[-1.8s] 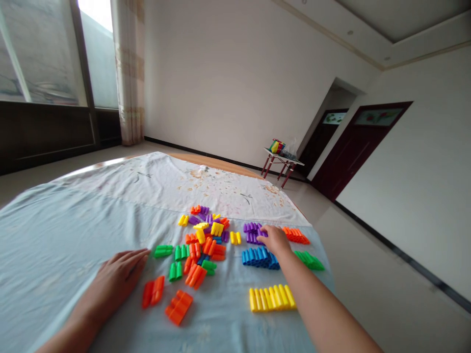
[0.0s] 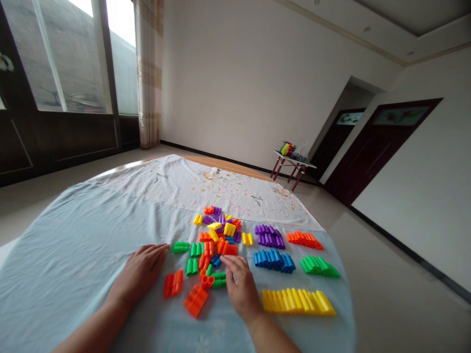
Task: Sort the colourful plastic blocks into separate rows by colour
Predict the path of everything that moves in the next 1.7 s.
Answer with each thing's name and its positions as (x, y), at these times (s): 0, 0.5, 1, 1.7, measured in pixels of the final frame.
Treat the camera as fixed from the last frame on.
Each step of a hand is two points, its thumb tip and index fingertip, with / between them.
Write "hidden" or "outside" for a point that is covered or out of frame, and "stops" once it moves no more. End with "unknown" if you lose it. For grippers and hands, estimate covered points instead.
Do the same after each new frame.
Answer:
orange double-tube block: (230, 250) (228, 257) (232, 267) (234, 299)
right hand: (230, 269)/(219, 257) (230, 263)/(225, 242) (234, 275)/(227, 255) (235, 284)/(229, 276)

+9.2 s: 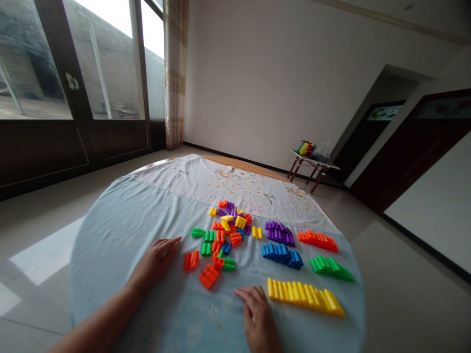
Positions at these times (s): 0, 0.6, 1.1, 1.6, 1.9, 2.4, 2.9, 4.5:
orange double-tube block: (191, 261) (191, 261) (191, 261) (192, 262) (197, 267) (233, 295) (234, 291) (242, 281)
left hand: (179, 246)/(183, 239) (176, 246)/(179, 238) (179, 249)/(183, 240) (199, 268)/(202, 249) (203, 273)/(208, 252) (240, 310)/(241, 273) (193, 243)/(194, 235) (192, 246)/(195, 241)
right hand: (246, 301)/(233, 293) (246, 301)/(234, 293) (246, 301)/(233, 293) (247, 301)/(233, 292) (246, 301)/(233, 291) (247, 297)/(236, 284) (243, 302)/(232, 282) (244, 293)/(234, 270)

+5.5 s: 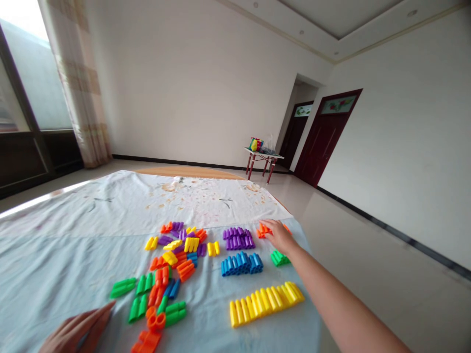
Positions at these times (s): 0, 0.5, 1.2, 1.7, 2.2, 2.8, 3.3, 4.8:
green double-tube block: (175, 313) (175, 313) (175, 313) (171, 325) (174, 320) outside (182, 348) (297, 252)
right hand: (269, 235)/(257, 222) (278, 231)/(266, 221) (231, 256)/(217, 247) (165, 339)/(158, 319) (181, 331)/(166, 306) outside/(174, 330) outside/(180, 326) (300, 253)/(297, 246)

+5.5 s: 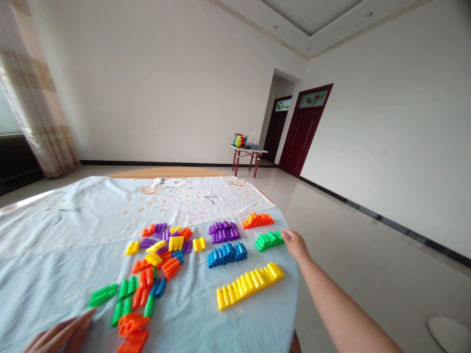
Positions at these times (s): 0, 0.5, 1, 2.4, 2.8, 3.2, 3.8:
blue double-tube block: (158, 287) (158, 287) (158, 287) (174, 306) (180, 312) (177, 316) (176, 317)
right hand: (283, 234)/(279, 231) (217, 281)/(207, 275) (175, 334)/(152, 329) (170, 315)/(171, 289) (175, 326)/(174, 299) (179, 330)/(172, 311) (180, 332)/(169, 316)

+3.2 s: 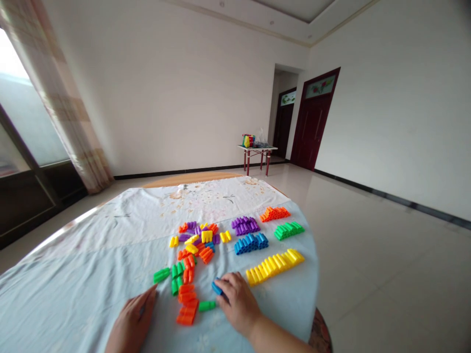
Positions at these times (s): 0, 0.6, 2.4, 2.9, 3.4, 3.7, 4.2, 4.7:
blue double-tube block: (218, 288) (217, 289) (221, 288) (248, 238) hidden hidden hidden hidden
right hand: (221, 298)/(213, 284) (221, 299)/(212, 287) (223, 298)/(215, 273) (246, 247)/(239, 230) (240, 252)/(230, 239) (224, 293)/(212, 284) (226, 295)/(211, 290) (227, 295)/(211, 290)

